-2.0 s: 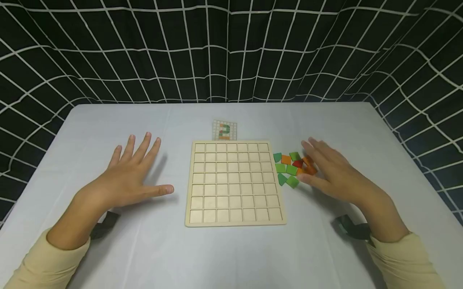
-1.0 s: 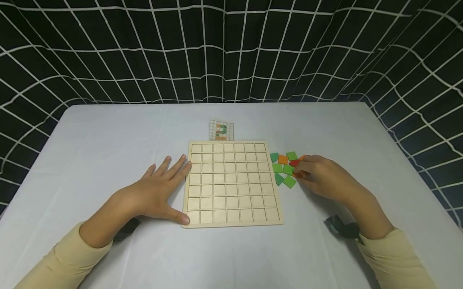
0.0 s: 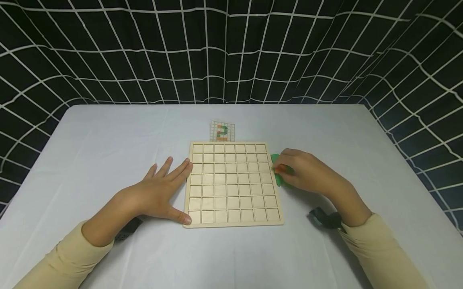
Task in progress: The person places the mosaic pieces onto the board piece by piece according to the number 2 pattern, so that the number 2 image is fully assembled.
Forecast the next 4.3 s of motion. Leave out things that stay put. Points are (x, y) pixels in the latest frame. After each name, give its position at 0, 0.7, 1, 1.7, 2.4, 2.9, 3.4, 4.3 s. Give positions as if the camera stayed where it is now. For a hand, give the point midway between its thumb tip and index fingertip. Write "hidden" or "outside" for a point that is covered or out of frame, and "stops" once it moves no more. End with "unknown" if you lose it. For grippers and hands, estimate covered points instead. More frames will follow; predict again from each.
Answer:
orange square tile: (279, 169) (253, 161) (246, 159) (226, 158) (219, 159) stops
right hand: (282, 175) (255, 165) (248, 163) (228, 161) (224, 161) (222, 174) (269, 175) (291, 155)

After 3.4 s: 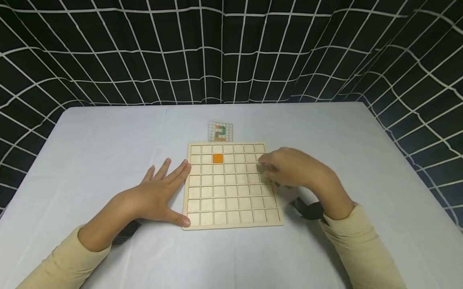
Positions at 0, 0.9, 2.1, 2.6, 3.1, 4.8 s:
light green square tile: (290, 154) (289, 151) (290, 152) (281, 151) (273, 152) (233, 156)
right hand: (268, 175) (290, 155) (291, 155) (281, 155) (273, 155) (236, 159)

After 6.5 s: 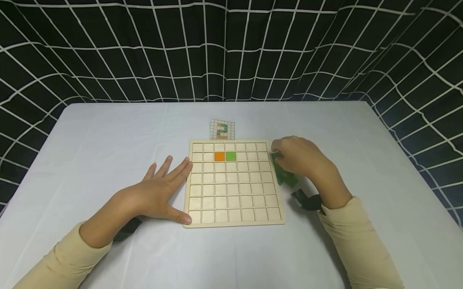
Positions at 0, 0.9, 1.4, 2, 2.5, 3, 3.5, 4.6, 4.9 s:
dark green quarter-circle tile: (276, 155) (276, 153) (273, 152) (266, 153) (255, 156) (249, 158) (242, 156) stops
light green square tile: (292, 181) (292, 181) (292, 181) (292, 181) hidden hidden hidden (290, 178) (285, 172)
right hand: (279, 158) (279, 156) (275, 154) (267, 158) (256, 160) (251, 161) (250, 160) (297, 177) (294, 175)

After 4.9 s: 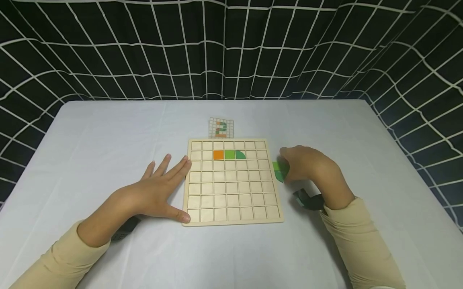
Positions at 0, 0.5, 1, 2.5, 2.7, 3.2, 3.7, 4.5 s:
light green square tile: (284, 170) (286, 166) (286, 164) (284, 163) (282, 162) (275, 160) (264, 160) (249, 163)
right hand: (293, 174) (296, 169) (296, 169) (294, 168) (292, 166) (280, 164) (268, 163) (256, 166)

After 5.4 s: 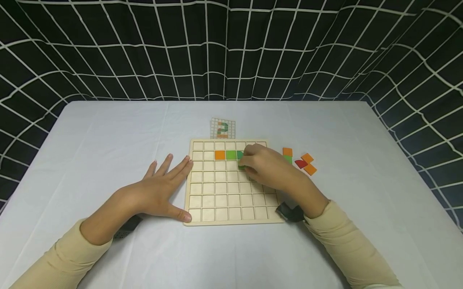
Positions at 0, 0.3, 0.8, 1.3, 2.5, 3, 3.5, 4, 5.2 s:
dark green quarter-circle tile: (281, 175) (281, 175) (281, 175) (281, 175) (286, 163) (285, 163) (285, 164) (284, 164) (280, 166)
right hand: (249, 169) (249, 170) (254, 174) (291, 162) (295, 170) (297, 170) (299, 170) (298, 169) (287, 171)

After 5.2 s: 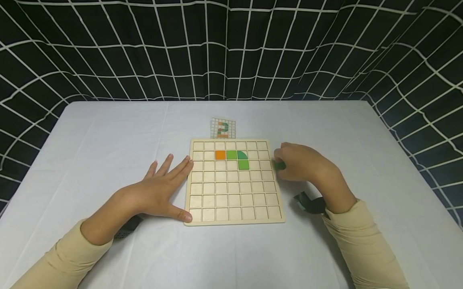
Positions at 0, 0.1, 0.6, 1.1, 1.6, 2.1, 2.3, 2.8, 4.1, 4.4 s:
dark green quarter-circle tile: (280, 165) (279, 165) (271, 166) (260, 170) (249, 173) (244, 175) stops
light green square tile: (284, 156) (284, 156) (284, 156) (284, 156) (284, 156) (284, 156) (284, 156) hidden (278, 156) (270, 158)
right hand: (287, 171) (286, 171) (275, 171) (264, 173) (252, 176) (248, 177) (248, 176) (272, 162) (282, 159) (275, 162)

